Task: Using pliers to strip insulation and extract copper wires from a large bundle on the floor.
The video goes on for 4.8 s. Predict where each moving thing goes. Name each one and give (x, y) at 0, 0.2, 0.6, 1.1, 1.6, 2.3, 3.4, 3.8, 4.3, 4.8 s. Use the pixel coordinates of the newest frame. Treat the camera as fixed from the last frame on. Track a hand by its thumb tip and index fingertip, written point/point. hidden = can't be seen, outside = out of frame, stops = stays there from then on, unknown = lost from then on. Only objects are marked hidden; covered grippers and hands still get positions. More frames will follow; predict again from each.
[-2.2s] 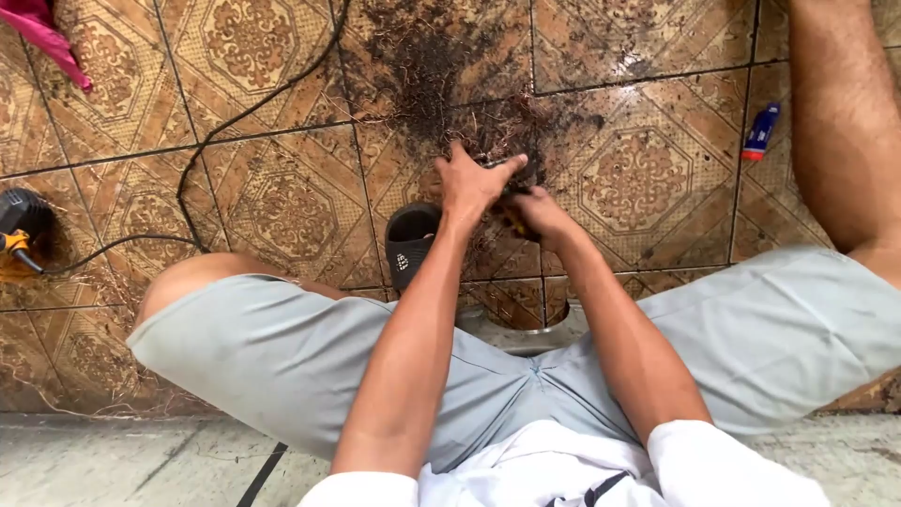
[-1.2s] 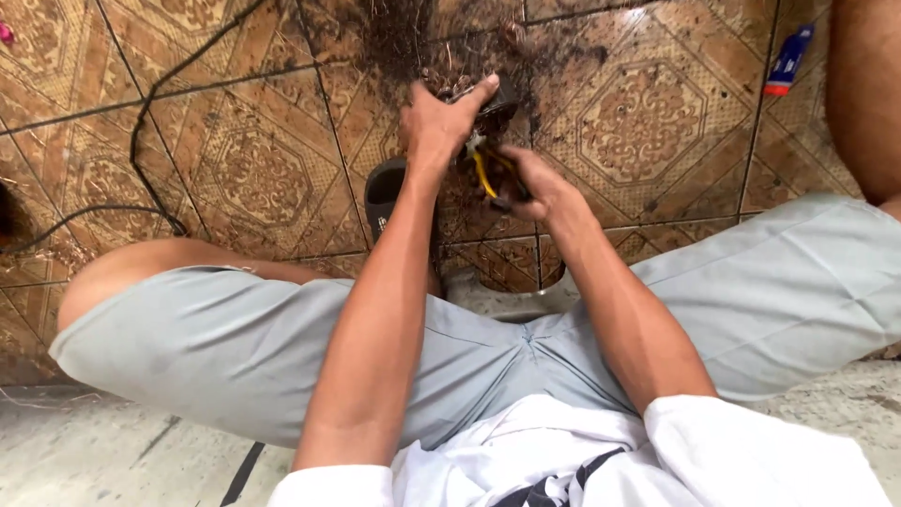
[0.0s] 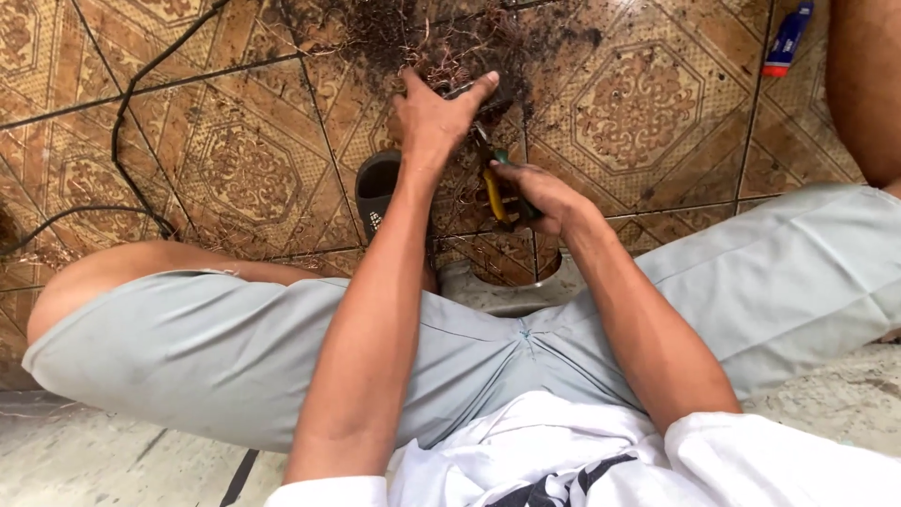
green and yellow pliers: (497, 173) (490, 163) (494, 166) (486, 163) (490, 169) (489, 168) (469, 162) (491, 183) (505, 163) (482, 158)
left hand: (495, 75)/(402, 68) (490, 70)/(401, 70) (498, 77)/(410, 67) (493, 69)/(405, 68) (502, 76)/(411, 68) (500, 76)/(407, 69) (511, 77)/(421, 63) stops
right hand: (492, 164)/(487, 180) (488, 194)/(491, 196) (494, 160)/(479, 171) (484, 191)/(504, 157) (492, 154)/(480, 175) (491, 154)/(481, 168) (451, 183)/(452, 183) (480, 195)/(475, 189) (496, 180)/(506, 188) (489, 190)/(498, 208)

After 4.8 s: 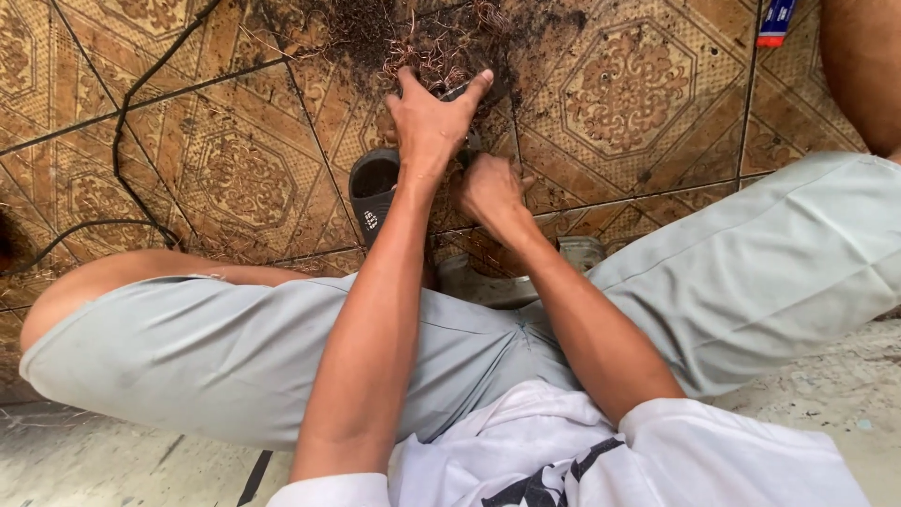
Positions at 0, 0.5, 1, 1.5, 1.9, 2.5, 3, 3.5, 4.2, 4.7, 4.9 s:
green and yellow pliers: (470, 152) (485, 152) (479, 158) (482, 166) (495, 166) (489, 168) (497, 157) (485, 163) (481, 153) (472, 163) (476, 159)
left hand: (488, 72)/(399, 65) (472, 63)/(391, 64) (486, 69)/(397, 59) (478, 64)/(390, 60) (478, 66)/(392, 62) (481, 69)/(394, 63) (476, 66)/(393, 64) (478, 68)/(393, 63) (468, 65)/(388, 68) (482, 67)/(397, 60) (482, 70)/(397, 62)
right hand: (480, 184)/(490, 201) (477, 144)/(476, 141) (469, 168)/(465, 164) (482, 180)/(473, 180) (494, 167)/(483, 180) (490, 166)/(480, 177) (493, 151)/(494, 161) (490, 167)/(490, 168) (477, 151)/(473, 167) (465, 164)/(464, 176) (471, 147)/(464, 161)

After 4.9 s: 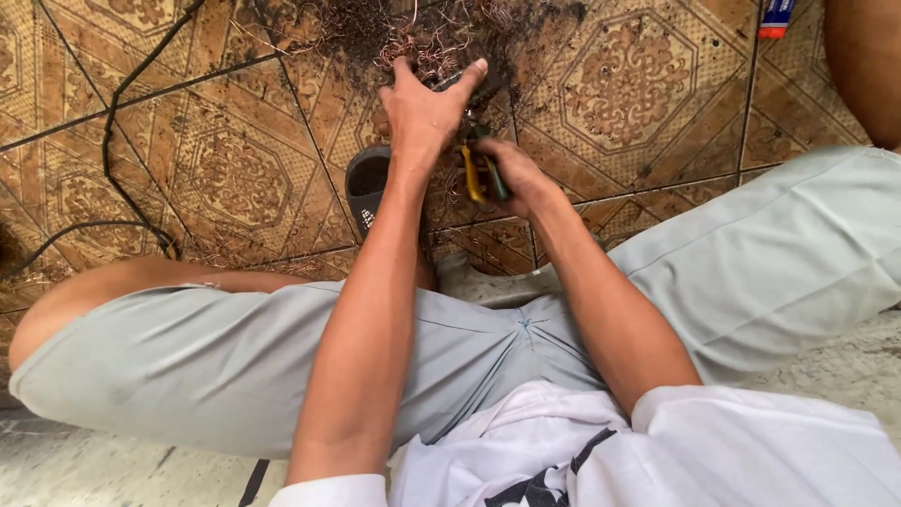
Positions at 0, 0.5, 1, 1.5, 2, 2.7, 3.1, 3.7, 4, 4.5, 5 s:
green and yellow pliers: (477, 155) (470, 144) (483, 151) (498, 158) (497, 153) (495, 145) (497, 158) (486, 145) (484, 142) (476, 139) (484, 145)
motor stator with copper wire windings: (456, 83) (455, 73) (454, 75) (455, 74) (453, 73) (447, 73) (459, 88) (449, 72) (452, 68) (449, 70) (441, 71)
left hand: (484, 63)/(396, 55) (481, 51)/(397, 50) (478, 52)/(395, 46) (477, 49)/(394, 48) (478, 49)/(398, 47) (464, 46)/(392, 60) (499, 66)/(432, 56) (475, 44)/(402, 51) (477, 43)/(400, 52) (477, 42)/(400, 53) (462, 27)/(396, 44)
right hand: (472, 143)/(465, 157) (465, 156)/(468, 170) (432, 162)/(448, 129) (491, 167)/(488, 168) (490, 174)/(492, 178) (504, 185)/(503, 175) (490, 153)/(502, 156) (477, 168)/(489, 175) (477, 159)/(475, 157) (473, 171)/(473, 173) (483, 179)/(483, 177)

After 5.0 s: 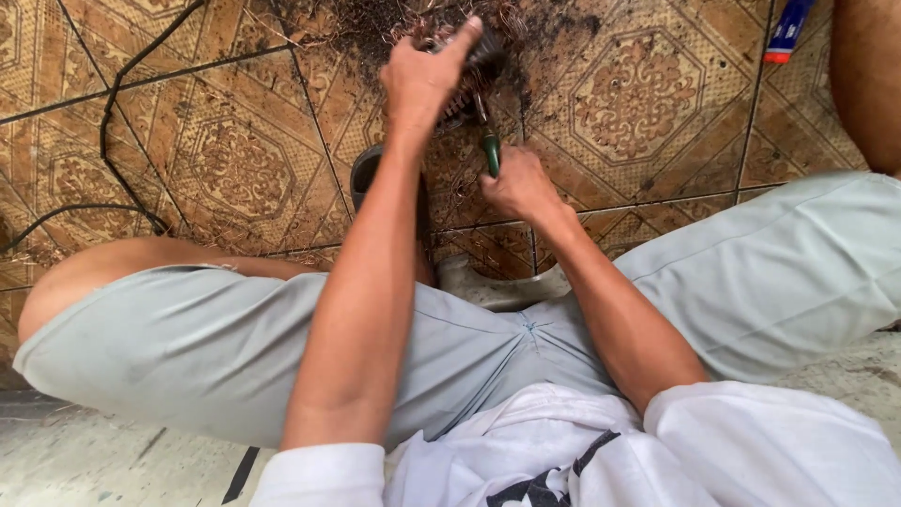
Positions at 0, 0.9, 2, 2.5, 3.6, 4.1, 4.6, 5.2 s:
green and yellow pliers: (491, 145) (510, 143) (504, 141) (519, 137) (484, 131) (531, 136) (515, 139) (460, 126)
left hand: (480, 24)/(410, 38) (489, 24)/(411, 30) (505, 33)/(422, 31) (491, 24)/(407, 32) (498, 32)/(424, 36) (483, 18)/(410, 29) (483, 17)/(410, 31) (490, 29)/(412, 40)
right hand: (489, 179)/(489, 176) (495, 164)/(503, 166) (498, 173)/(509, 146) (521, 164)/(510, 154) (493, 170)/(493, 149) (526, 167)/(534, 149) (510, 166)/(516, 161) (463, 150)/(455, 141)

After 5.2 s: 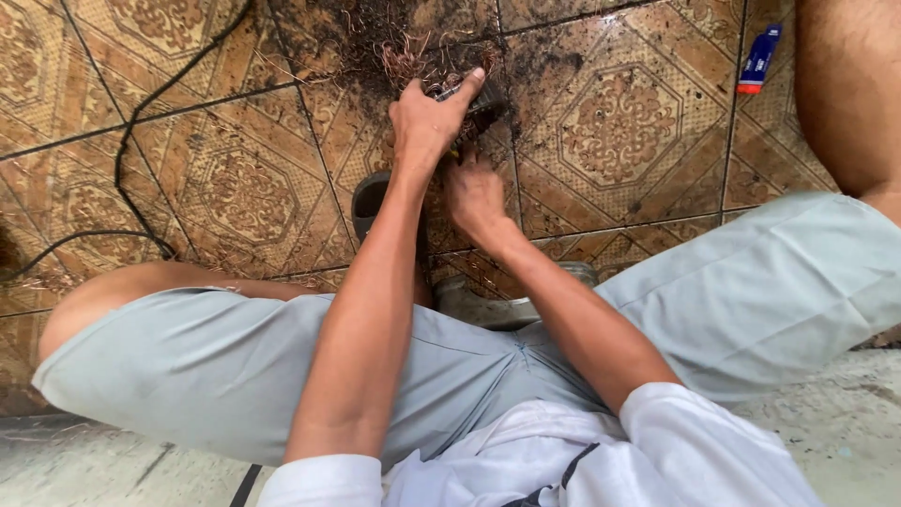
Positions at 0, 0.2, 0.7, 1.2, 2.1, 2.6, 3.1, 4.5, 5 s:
green and yellow pliers: (458, 155) (464, 186) (500, 176) (493, 175) (494, 170) (482, 172) (486, 161) (487, 163) (486, 177)
right hand: (460, 176)/(452, 169) (459, 208)/(461, 198) (492, 191)/(500, 199) (487, 196)/(497, 209) (480, 175)/(482, 175) (488, 204)/(495, 182) (476, 173)/(473, 184) (496, 196)/(498, 173) (479, 170)/(480, 186)

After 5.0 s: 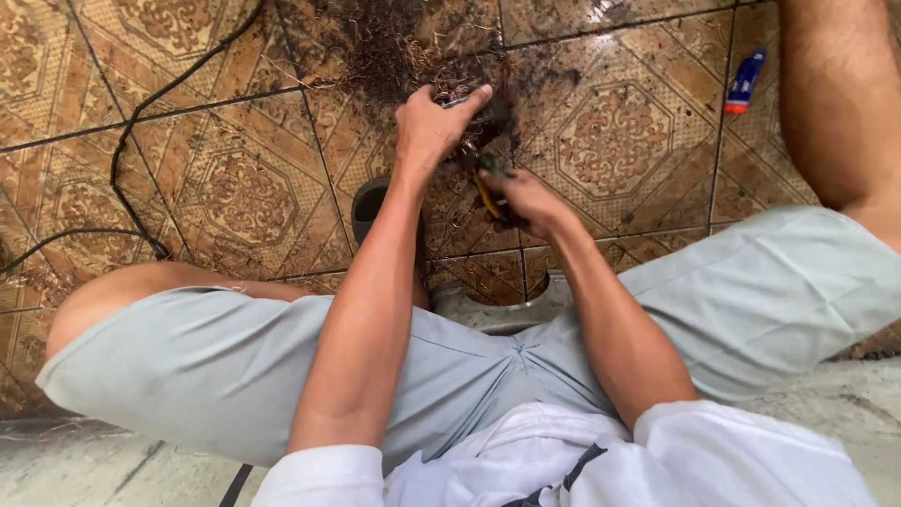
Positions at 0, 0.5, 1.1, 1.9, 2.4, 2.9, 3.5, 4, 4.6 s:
green and yellow pliers: (490, 182) (486, 176) (483, 177) (490, 196) (492, 195) (487, 198) (500, 196) (510, 192) (493, 166)
left hand: (488, 87)/(427, 86) (505, 94)/(442, 82) (494, 90)/(430, 83) (485, 81)/(425, 74) (490, 86)/(435, 93) (519, 101)/(463, 89) (486, 96)/(460, 115) (479, 76)/(440, 80) (496, 79)/(459, 77)
right hand: (483, 174)/(484, 191) (481, 169)/(474, 180) (479, 160)/(477, 169) (487, 204)/(487, 212) (490, 215)/(500, 207) (484, 224)/(491, 230) (496, 214)/(500, 214) (504, 208)/(518, 215) (490, 179)/(487, 187)

